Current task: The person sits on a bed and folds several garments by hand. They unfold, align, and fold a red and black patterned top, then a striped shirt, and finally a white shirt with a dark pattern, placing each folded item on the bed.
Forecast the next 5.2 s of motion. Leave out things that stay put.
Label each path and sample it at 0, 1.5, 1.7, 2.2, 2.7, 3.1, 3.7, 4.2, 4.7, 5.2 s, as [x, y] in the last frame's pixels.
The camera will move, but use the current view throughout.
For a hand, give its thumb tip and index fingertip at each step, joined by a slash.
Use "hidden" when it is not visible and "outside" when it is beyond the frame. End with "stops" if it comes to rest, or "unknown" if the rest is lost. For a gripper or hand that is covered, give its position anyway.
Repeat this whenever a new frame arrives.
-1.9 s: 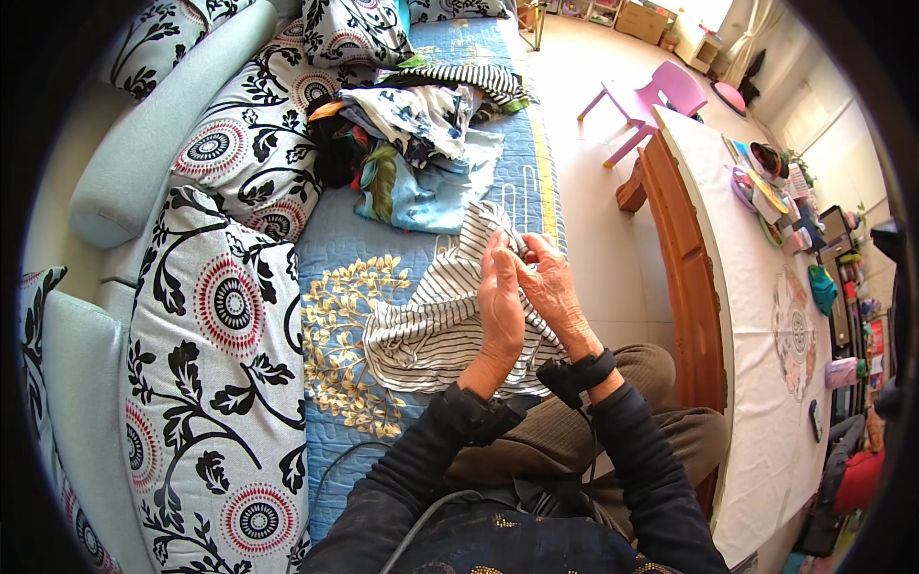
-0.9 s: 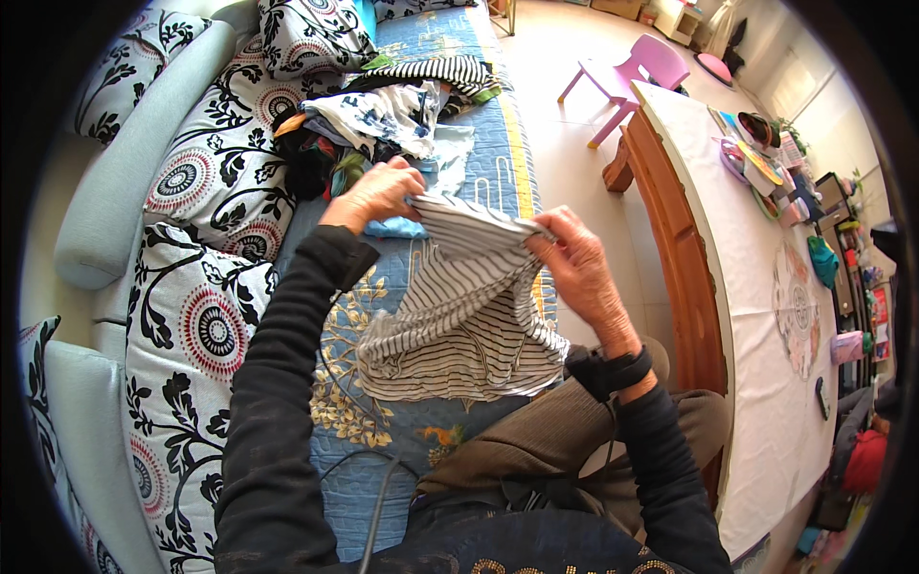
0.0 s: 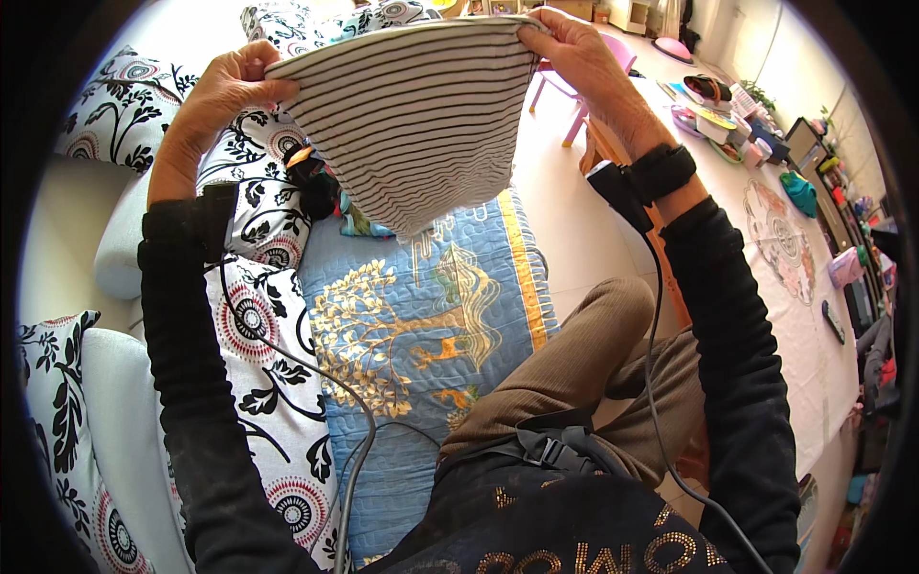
white shirt with thin black stripes: [414, 122] [430, 275] [433, 277] [422, 244] [425, 250] [420, 246] [458, 260] stops
white shirt with dark blue pattern: [370, 144] [370, 144] [370, 144] [370, 144] [370, 144] [370, 144] [370, 141] [371, 137] [429, 208] [437, 218]
left hand: [293, 88]/[282, 81] [379, 397]/[384, 381] [382, 397]/[382, 383] [379, 265]/[378, 260] [441, 298]/[415, 262] [423, 290]/[390, 263] [375, 178]/[379, 163] [381, 170]/[380, 168] [479, 281]/[473, 271] [421, 250]/[410, 253]
right hand: [518, 30]/[505, 29] [520, 348]/[519, 341] [525, 350]/[525, 343] [505, 242]/[507, 245] [455, 306]/[441, 266] [461, 289]/[455, 252] [460, 251]/[452, 222] [458, 250]/[451, 221] [482, 252]/[475, 229] [494, 229]/[494, 224]

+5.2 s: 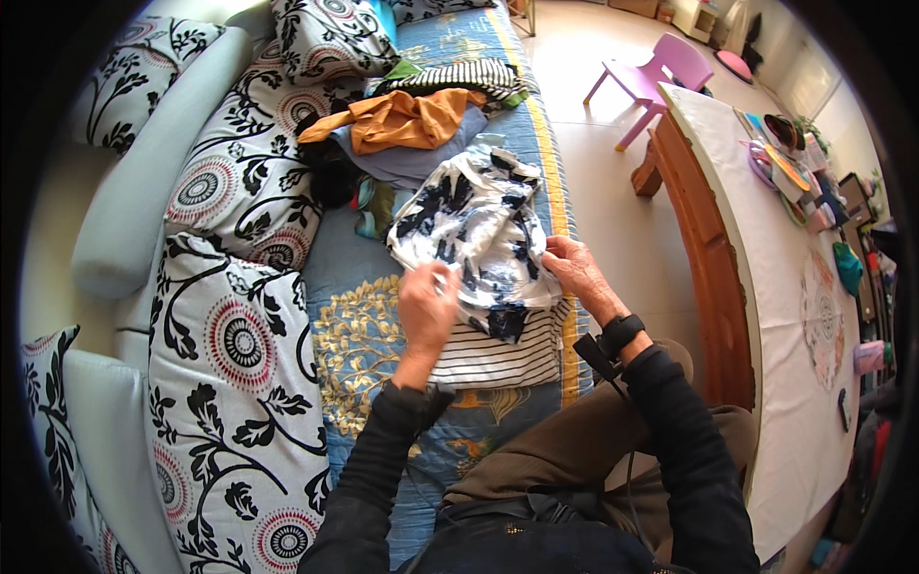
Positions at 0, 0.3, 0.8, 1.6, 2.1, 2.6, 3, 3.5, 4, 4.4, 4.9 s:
white shirt with dark blue pattern: [477, 237] [472, 237] [490, 221] [527, 213] [513, 224] [499, 242] [501, 238] [548, 105] [576, 170] [571, 196] [609, 416]
left hand: [452, 272]/[439, 273] [389, 257]/[384, 253] [434, 231]/[434, 230] [532, 242]/[508, 227] [496, 239]/[508, 241] [508, 309]/[494, 293] [492, 292]/[489, 286] [280, 90]/[288, 88] [245, 166]/[244, 155] [259, 151]/[261, 149] [317, 219]/[325, 201]
right hand: [541, 256]/[540, 246] [540, 250]/[540, 238] [446, 251]/[453, 240] [538, 171]/[520, 169] [509, 214]/[493, 206] [543, 309]/[526, 289] [554, 221]/[554, 222] [782, 57]/[773, 57] [833, 108]/[828, 102] [844, 187]/[839, 185] [851, 401]/[847, 396]

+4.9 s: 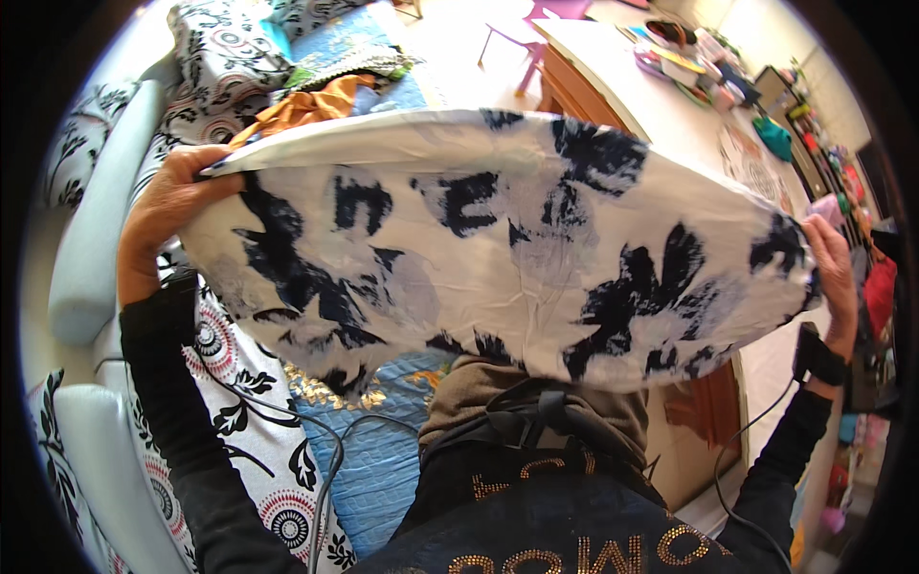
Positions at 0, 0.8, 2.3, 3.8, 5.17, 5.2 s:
white shirt with dark blue pattern: [503, 251] [536, 311] [560, 315] [493, 254] [347, 270] [347, 270]
left hand: [238, 187]/[243, 176] [568, 227]/[560, 182] [491, 232]/[489, 224] [231, 133]/[240, 130] [238, 333]/[233, 327] [240, 335]/[237, 325]
right hand: [805, 226]/[799, 225] [642, 271]/[644, 235] [676, 361]/[655, 357] [691, 274]/[691, 269] [366, 150]/[349, 140] [374, 163]/[357, 152]

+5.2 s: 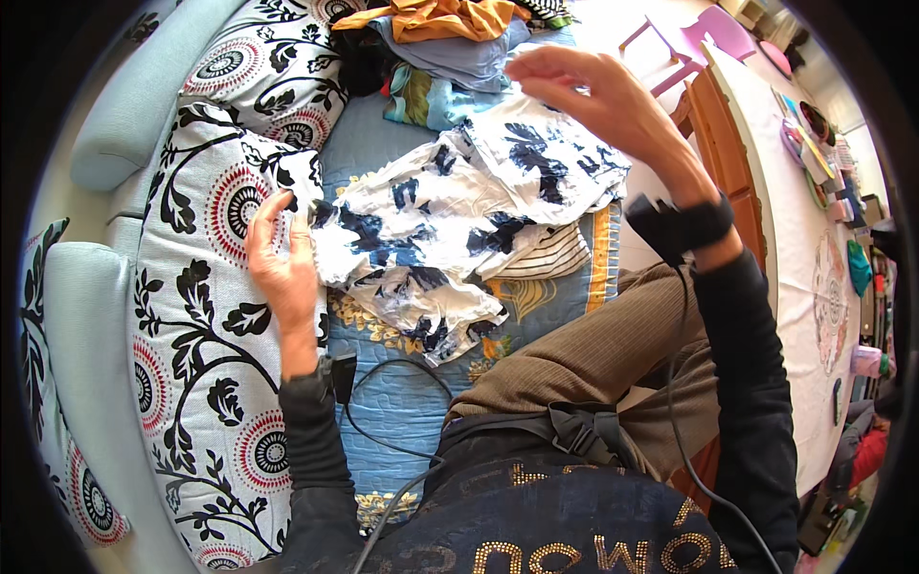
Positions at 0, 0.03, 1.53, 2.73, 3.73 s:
left hand: [292, 224]/[287, 215] [297, 230]/[297, 217] outside/[195, 557] [442, 364]/[442, 335] [309, 255]/[304, 253]
right hand: [539, 86]/[520, 65] [546, 104]/[528, 83] [811, 369]/[862, 322] [512, 327]/[481, 301] [494, 325]/[454, 323]

